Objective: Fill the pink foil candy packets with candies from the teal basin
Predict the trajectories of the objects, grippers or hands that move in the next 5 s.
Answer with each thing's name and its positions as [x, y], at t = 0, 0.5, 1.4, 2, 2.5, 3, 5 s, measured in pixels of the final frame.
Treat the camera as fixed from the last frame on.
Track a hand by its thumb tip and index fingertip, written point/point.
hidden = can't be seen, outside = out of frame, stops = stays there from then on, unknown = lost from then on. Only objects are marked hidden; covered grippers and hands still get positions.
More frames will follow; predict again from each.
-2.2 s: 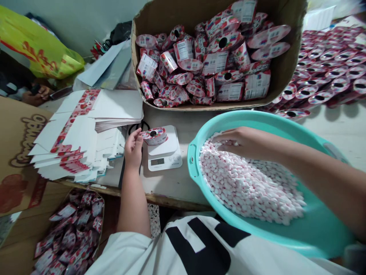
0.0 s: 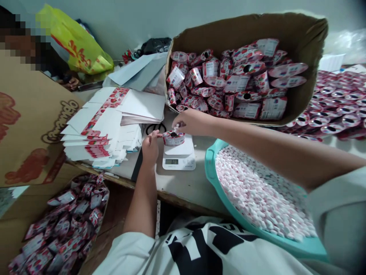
left hand: [154, 130]/[161, 134] [156, 130]/[160, 131] [157, 131]/[161, 133] [156, 131]/[160, 132] [154, 130]/[159, 132] [154, 130]/[158, 133] [143, 131]/[142, 125]
right hand: [178, 131]/[174, 132] [176, 134]/[167, 131] [195, 149]/[199, 148] unknown

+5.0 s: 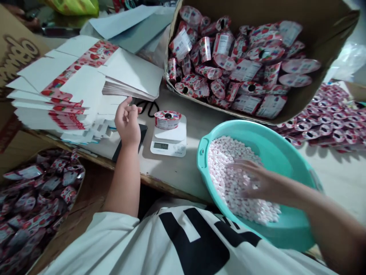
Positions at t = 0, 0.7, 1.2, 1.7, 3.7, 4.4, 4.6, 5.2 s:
pink foil candy packet: [168, 120] [166, 120] [220, 122] [228, 119] [175, 121] [171, 123] stops
left hand: [132, 104]/[132, 97] [167, 124]/[161, 111] [220, 128]/[222, 113] [224, 122]/[237, 110] [179, 126]/[172, 116] [148, 112]/[145, 108] stops

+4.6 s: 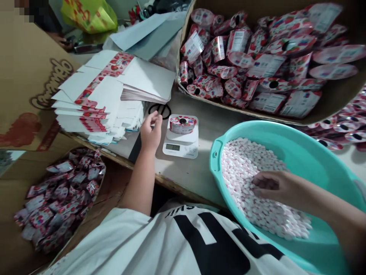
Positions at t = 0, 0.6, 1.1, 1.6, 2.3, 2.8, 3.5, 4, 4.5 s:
pink foil candy packet: [182, 125] [182, 125] [182, 125] [182, 125] [182, 125] [182, 125] [178, 126] [185, 117] hidden
left hand: [160, 115]/[158, 112] [162, 116]/[158, 111] [160, 116]/[158, 113] [159, 117]/[159, 115] [157, 116]/[155, 115] [153, 114]/[157, 116] [157, 116]/[158, 117] [154, 116]/[156, 115] [218, 84]/[219, 64]
right hand: [251, 188]/[254, 191] [251, 188]/[256, 192] [258, 161]/[261, 165] [185, 118]/[187, 119] [209, 117]/[209, 118] [187, 136]/[179, 113] [179, 136]/[172, 106] [192, 118]/[187, 107] unknown

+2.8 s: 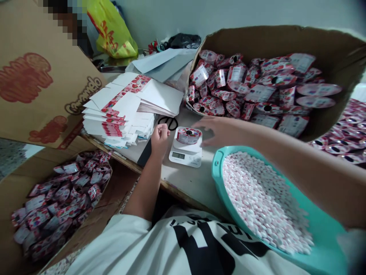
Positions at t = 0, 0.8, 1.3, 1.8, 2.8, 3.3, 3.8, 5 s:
pink foil candy packet: [188, 136] [185, 137] [193, 129] hidden outside stops
pink foil candy packet: hidden hidden hidden hidden [264, 154] [266, 169] [266, 164] [266, 173]
left hand: [165, 125]/[167, 127] [168, 127]/[168, 128] [166, 127]/[166, 126] [221, 105]/[222, 90] [261, 161]/[270, 141] [255, 173]/[270, 165] [263, 171]/[276, 169] [253, 173]/[279, 175]
right hand: [193, 146]/[187, 126] [185, 146]/[181, 120] [199, 130]/[195, 121] unknown

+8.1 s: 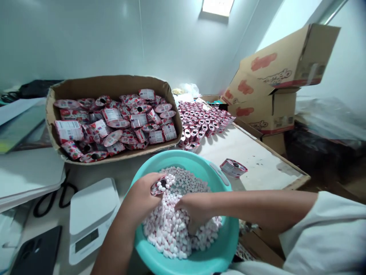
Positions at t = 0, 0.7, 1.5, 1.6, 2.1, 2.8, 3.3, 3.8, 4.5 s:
left hand: [159, 194]/[170, 176] [162, 195]/[170, 185] [164, 191]/[168, 182] [164, 192]/[167, 183] [164, 192]/[171, 178] [165, 192]/[170, 183] [165, 192]/[170, 183] [166, 191]/[169, 185] [165, 189]/[170, 178]
right hand: [193, 236]/[174, 212] [171, 196]/[167, 181] [168, 182]/[160, 177] [170, 180]/[161, 171] [173, 178]/[165, 181] [166, 185]/[159, 182] [168, 185]/[161, 184] [164, 188]/[163, 170] [168, 187]/[163, 188]

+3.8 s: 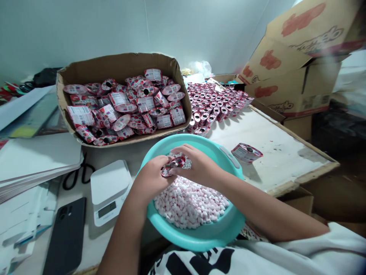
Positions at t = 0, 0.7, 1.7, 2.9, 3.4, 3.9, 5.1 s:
pink foil candy packet: [173, 165] [172, 164] [96, 181] [100, 178] stops
pink foil candy packet: hidden hidden hidden [167, 162] [177, 169] [176, 169] [167, 162]
left hand: [175, 173]/[177, 167] [174, 171]/[178, 160] [88, 161]/[81, 153] [173, 160]/[161, 150] [173, 176]/[179, 159] [173, 178]/[181, 165] [169, 168]/[166, 157]
right hand: [172, 170]/[171, 153] [177, 169]/[172, 170] unknown

